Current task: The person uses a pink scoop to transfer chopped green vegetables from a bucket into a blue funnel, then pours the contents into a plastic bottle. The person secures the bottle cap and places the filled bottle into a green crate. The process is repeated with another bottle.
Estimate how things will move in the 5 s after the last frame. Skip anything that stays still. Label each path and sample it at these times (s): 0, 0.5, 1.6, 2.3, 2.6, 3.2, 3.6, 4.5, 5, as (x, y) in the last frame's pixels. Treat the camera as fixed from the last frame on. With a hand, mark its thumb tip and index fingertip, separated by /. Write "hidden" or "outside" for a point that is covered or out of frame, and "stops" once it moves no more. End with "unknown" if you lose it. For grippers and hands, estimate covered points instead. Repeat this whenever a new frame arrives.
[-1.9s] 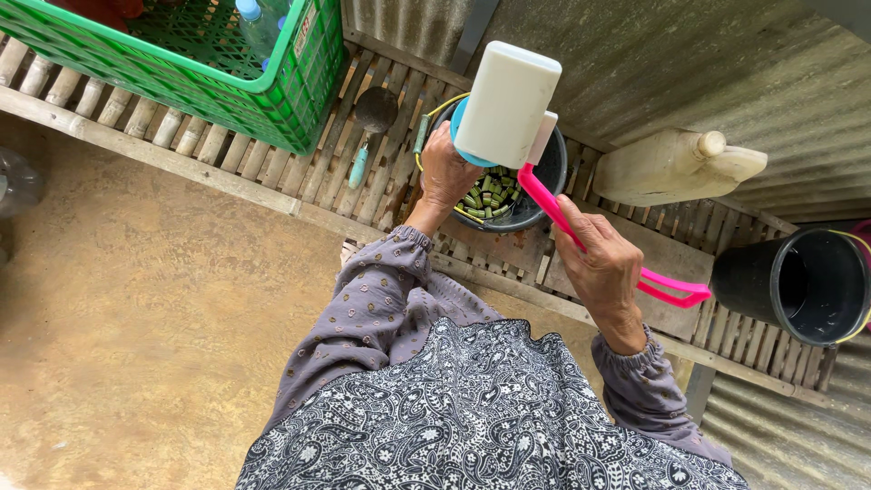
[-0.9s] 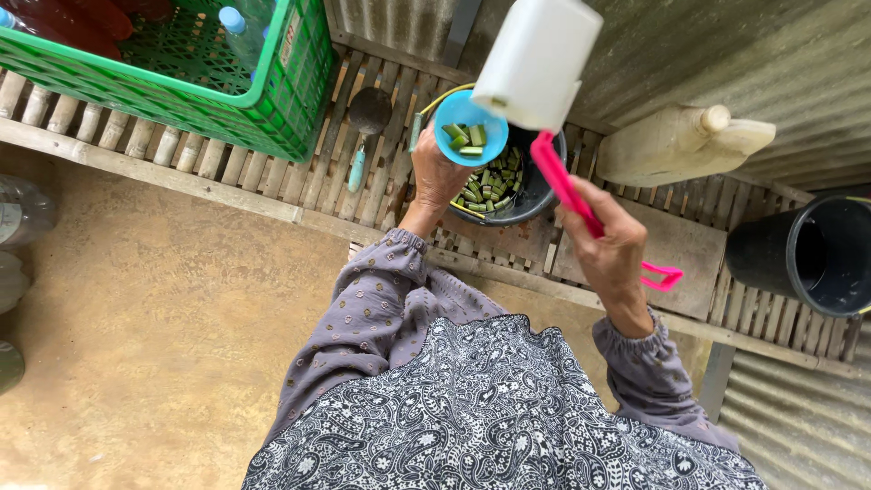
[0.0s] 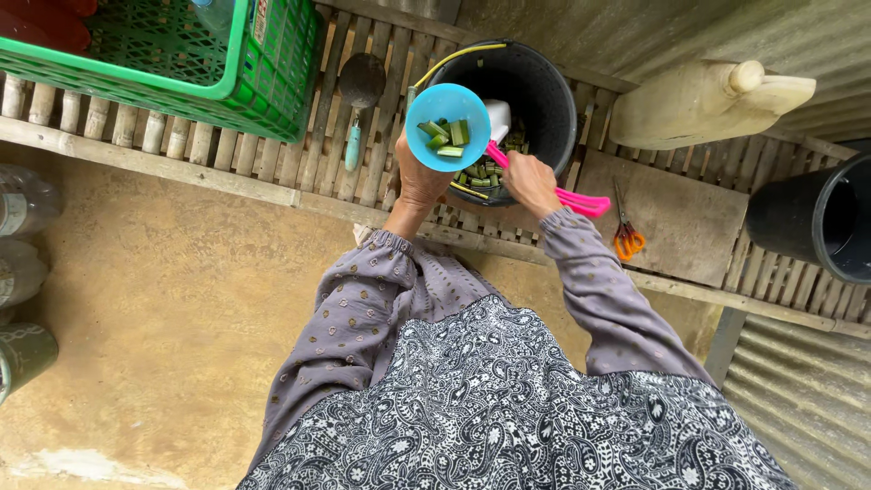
white scoop with pink handle: (499, 154) (566, 128) (520, 134) (528, 128) (523, 130) (516, 136) (531, 123) (524, 130) (514, 132)
blue plastic funnel: (448, 127) (458, 112) stops
right hand: (508, 164)/(512, 162) (594, 190)/(587, 173) (549, 211)/(564, 174) (555, 208)/(571, 172) (550, 208)/(566, 173) (545, 208)/(558, 174) (554, 202)/(567, 169) (550, 208)/(563, 173) (539, 205)/(552, 171)

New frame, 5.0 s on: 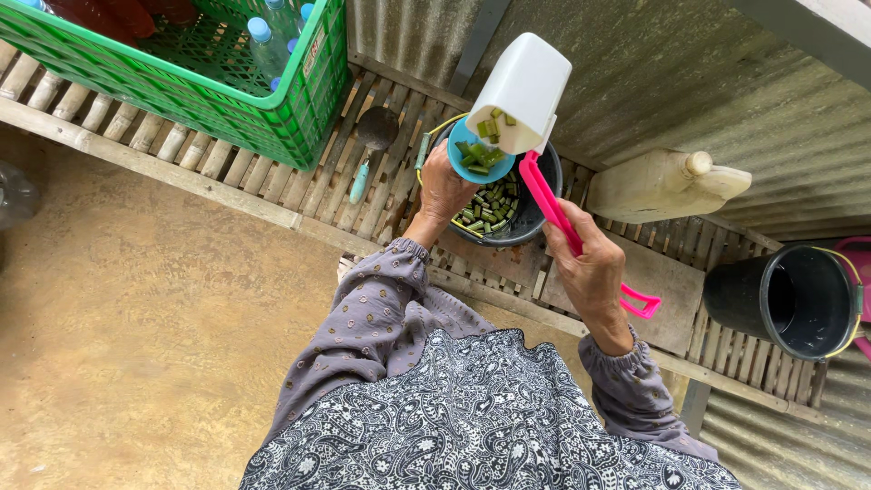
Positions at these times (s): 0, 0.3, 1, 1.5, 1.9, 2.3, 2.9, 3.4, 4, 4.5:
white scoop with pink handle: (529, 163) (545, 157) (527, 166) (526, 170) (534, 167) (531, 190) (493, 201) (539, 200) (577, 186) (567, 191)
blue plastic funnel: (480, 150) (479, 147) (476, 150) (477, 149) (474, 147) (460, 154) (466, 154) (474, 147) (509, 168) (514, 169)
left hand: (490, 163)/(476, 152) (490, 162)/(475, 152) (490, 162)/(475, 150) (489, 160)/(475, 153) (492, 161)/(471, 149) (478, 165)/(462, 154) (489, 170)/(471, 153) (489, 163)/(473, 148) (516, 183)/(499, 172) (522, 182)/(505, 173)
right hand: (546, 227)/(559, 199) (559, 226)/(569, 198) (546, 229)/(558, 200) (546, 233)/(560, 204) (552, 232)/(562, 203) (549, 224)/(548, 210) (499, 210)/(501, 213) (560, 231)/(551, 227) (589, 258)/(593, 233) (576, 255)/(592, 230)

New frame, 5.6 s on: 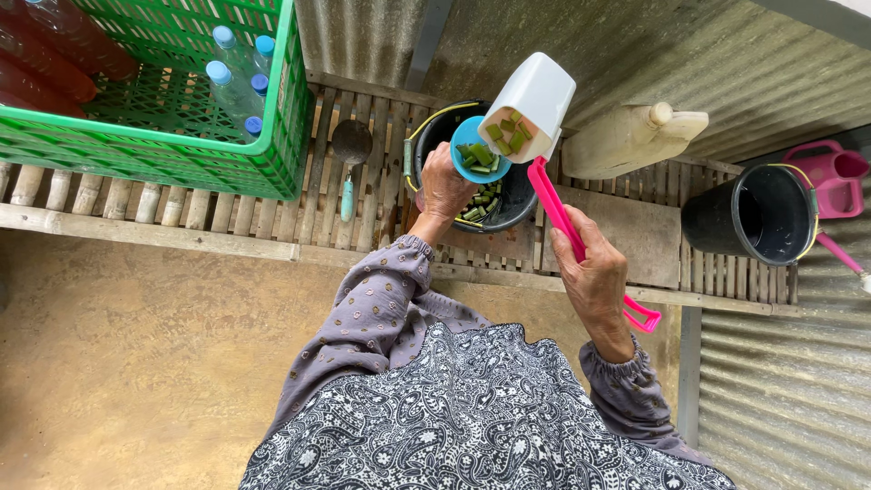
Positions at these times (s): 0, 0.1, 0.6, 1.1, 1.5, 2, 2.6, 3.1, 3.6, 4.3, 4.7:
white scoop with pink handle: (536, 169) (536, 169) (533, 165) (530, 167) (528, 167) (528, 164) (527, 164) (522, 163) (543, 140) (477, 185) (525, 171)
blue plastic funnel: (480, 151) (480, 151) (476, 149) (476, 149) (474, 148) (474, 148) (475, 147) (471, 144) (458, 138) stops
left hand: (492, 163)/(470, 158) (492, 163)/(470, 159) (488, 161)/(468, 157) (489, 163)/(467, 157) (488, 162)/(468, 156) (488, 163)/(466, 155) (487, 160)/(466, 156) (483, 157)/(465, 152) (473, 151)/(457, 140) stops
right hand: (553, 233)/(568, 205) (553, 233)/(568, 204) (551, 227)/(565, 200) (548, 229)/(562, 201) (547, 229)/(560, 201) (546, 226)/(559, 199) (546, 226)/(558, 199) (548, 219)/(559, 193) (562, 188)/(559, 171) (485, 190)/(488, 192) (551, 201)/(542, 194)

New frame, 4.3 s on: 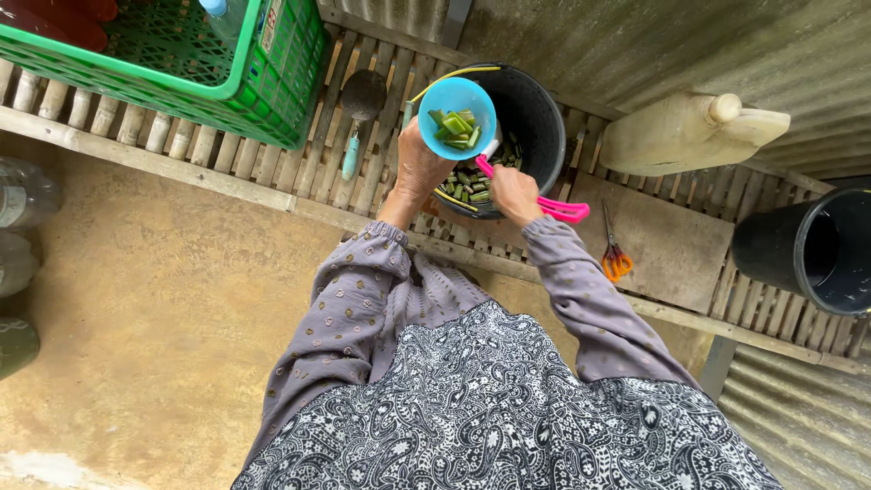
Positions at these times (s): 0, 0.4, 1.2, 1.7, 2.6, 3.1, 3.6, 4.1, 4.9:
white scoop with pink handle: (487, 166) (533, 161) (527, 144) (522, 145) (522, 149) (510, 152) (511, 147) (508, 149) (501, 153)
right hand: (495, 173)/(498, 174) (556, 198)/(550, 188) (550, 224)/(558, 188) (545, 223)/(556, 187) (546, 225)/(558, 189) (535, 223)/(550, 187) (537, 223)/(551, 187) (537, 223)/(551, 188) (528, 223)/(542, 187)

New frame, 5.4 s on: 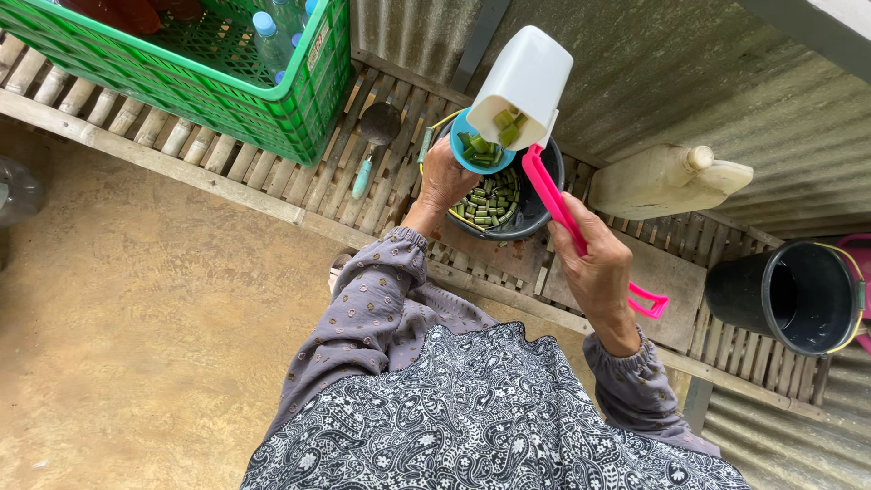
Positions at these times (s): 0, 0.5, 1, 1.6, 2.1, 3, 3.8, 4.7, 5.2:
white scoop with pink handle: (532, 158) (542, 150) (530, 160) (529, 160) (547, 155) (496, 197) (571, 177) (548, 160) (553, 158)
right hand: (552, 225)/(566, 193) (558, 223)/(570, 189) (551, 226)/(565, 193) (550, 225)/(565, 193) (562, 225)/(578, 193) (499, 204)/(503, 205) (596, 237)/(590, 218) (566, 232)/(582, 196) (569, 233)/(585, 198)

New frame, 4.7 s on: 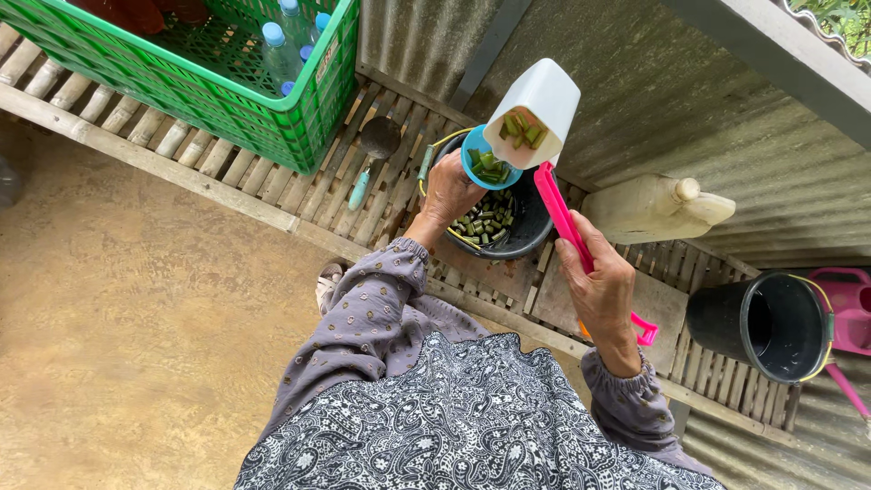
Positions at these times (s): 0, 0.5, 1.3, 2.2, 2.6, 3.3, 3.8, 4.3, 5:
white scoop with pink handle: (544, 174) (549, 172) (549, 176) (537, 179) (548, 175) (536, 178) (554, 175) (487, 210) (580, 206)
blue plastic funnel: (491, 158) (490, 158) (489, 160) (484, 159) (485, 158) (487, 160) (480, 160) (470, 168) (480, 164)
right hand: (561, 243)/(576, 209) (563, 245)/(578, 211) (562, 245)/(577, 213) (554, 245)/(570, 213) (560, 245)/(575, 212) (553, 244)/(567, 213) (566, 223)/(566, 205) (490, 218)/(491, 218) (603, 269)/(597, 246)

